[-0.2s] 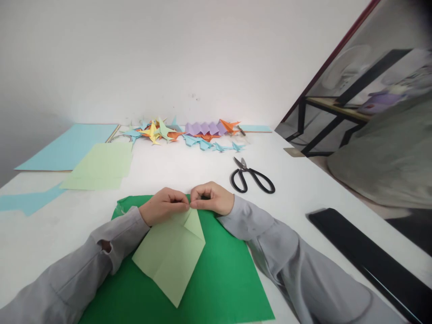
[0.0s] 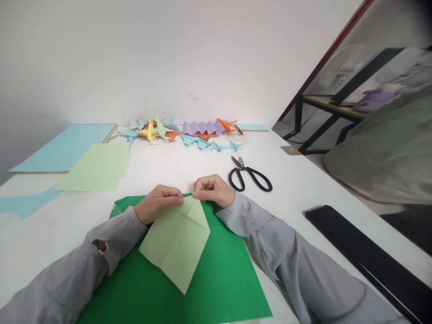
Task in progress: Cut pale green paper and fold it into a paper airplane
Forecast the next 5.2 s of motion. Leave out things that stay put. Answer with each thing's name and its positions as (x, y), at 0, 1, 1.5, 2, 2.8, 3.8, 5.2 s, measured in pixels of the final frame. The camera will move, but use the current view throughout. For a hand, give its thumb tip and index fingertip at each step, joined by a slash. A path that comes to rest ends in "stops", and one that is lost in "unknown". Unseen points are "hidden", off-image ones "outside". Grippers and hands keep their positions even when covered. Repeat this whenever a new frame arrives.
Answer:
pale green folded paper: (177, 240) (181, 250) (188, 220) (194, 227) (200, 234) (202, 223) (192, 215)
left hand: (184, 200)/(178, 208) (195, 207)/(181, 214) (184, 185)/(179, 189) (183, 185)/(179, 194) (184, 194)/(181, 199) (177, 197)/(177, 197) (176, 181)/(173, 184)
right hand: (190, 198)/(198, 197) (189, 204)/(201, 204) (187, 195)/(199, 198) (184, 200)/(198, 201) (184, 197)/(187, 199) (200, 192)/(202, 195) (194, 185)/(198, 189)

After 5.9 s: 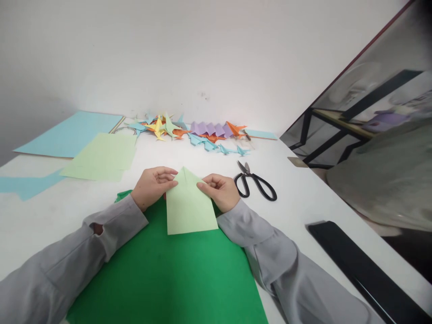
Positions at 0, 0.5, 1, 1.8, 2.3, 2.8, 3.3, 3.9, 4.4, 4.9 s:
pale green folded paper: (190, 206) (192, 205) (191, 211) (187, 211) (182, 214) (188, 212) stops
left hand: (182, 183)/(178, 175) (181, 183)/(179, 172) (182, 192)/(185, 191) (180, 193)/(186, 189) (181, 194)/(185, 191) (182, 194)/(185, 191) (182, 194)/(188, 185) stops
right hand: (194, 185)/(200, 186) (198, 180)/(198, 183) (196, 188)/(194, 184) (195, 189)/(188, 188) (187, 200)/(184, 198) (195, 197)/(184, 195) stops

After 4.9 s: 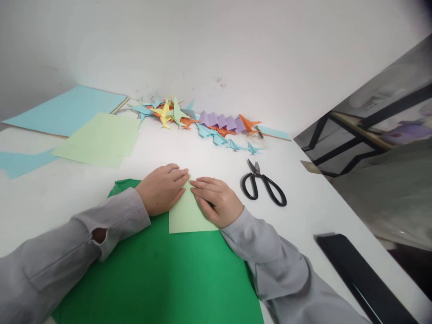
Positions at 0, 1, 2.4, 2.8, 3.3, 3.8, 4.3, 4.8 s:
left hand: (186, 189)/(190, 176) (185, 189)/(191, 175) (186, 188)/(191, 175) (186, 188)/(190, 175) (186, 188)/(191, 178) (184, 188)/(183, 169) (185, 188)/(190, 175) (181, 203)/(189, 194)

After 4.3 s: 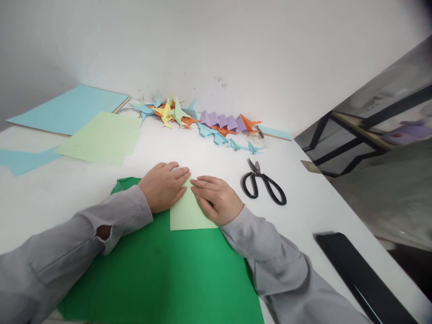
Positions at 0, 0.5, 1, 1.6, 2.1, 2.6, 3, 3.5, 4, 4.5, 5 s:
pale green folded paper: (190, 207) (190, 206) (191, 206) (191, 206) (188, 208) (187, 209) (190, 208) (182, 197) stops
left hand: (186, 187)/(191, 174) (182, 201)/(190, 192) (181, 207)/(192, 194) (182, 203)/(193, 195) (185, 195)/(192, 197) (186, 194)/(193, 194) (186, 192)/(188, 196) (183, 178)/(187, 172) (185, 182)/(190, 170) (186, 183)/(190, 169) (186, 188)/(191, 172)
right hand: (199, 194)/(188, 191) (199, 194)/(189, 191) (198, 194)/(188, 191) (197, 189)/(188, 182) (188, 197)/(187, 184) (187, 196)/(187, 185) (189, 190)/(186, 181) (182, 184)/(185, 170) (188, 195)/(190, 178) (198, 221)/(199, 200) (196, 199)/(191, 184)

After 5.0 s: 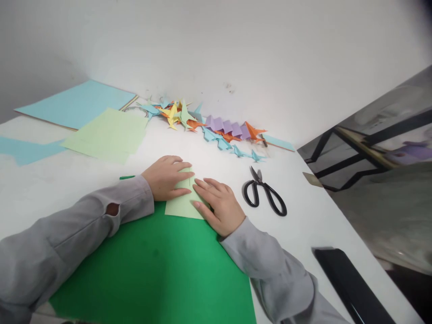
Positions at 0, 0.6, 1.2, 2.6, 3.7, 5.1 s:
left hand: (188, 190)/(194, 174) (190, 192)/(195, 177) (189, 191)/(195, 177) (190, 189)/(190, 166) (188, 188)/(191, 164) (190, 192)/(196, 174)
right hand: (197, 202)/(193, 186) (194, 202)/(190, 186) (197, 198)/(190, 185) (191, 199)/(187, 186) (189, 201)/(187, 186) (208, 204)/(200, 201)

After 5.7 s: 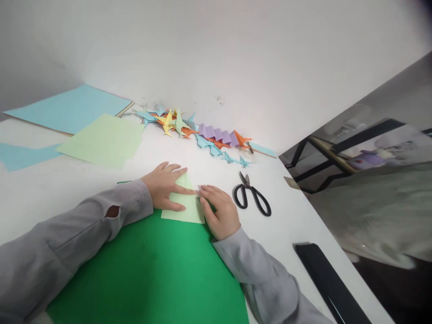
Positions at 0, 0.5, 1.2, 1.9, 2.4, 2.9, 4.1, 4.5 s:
left hand: (182, 208)/(194, 193) (179, 179)/(175, 176) (184, 188)/(187, 176) (185, 192)/(188, 182) (188, 193)/(194, 182) (185, 190)/(198, 186) (187, 191)/(193, 189) (187, 192)/(191, 192)
right hand: (203, 197)/(195, 191) (187, 185)/(184, 178) (187, 184)/(180, 180) (189, 185)/(185, 179) (192, 181)/(186, 176) (192, 182)/(189, 171) stops

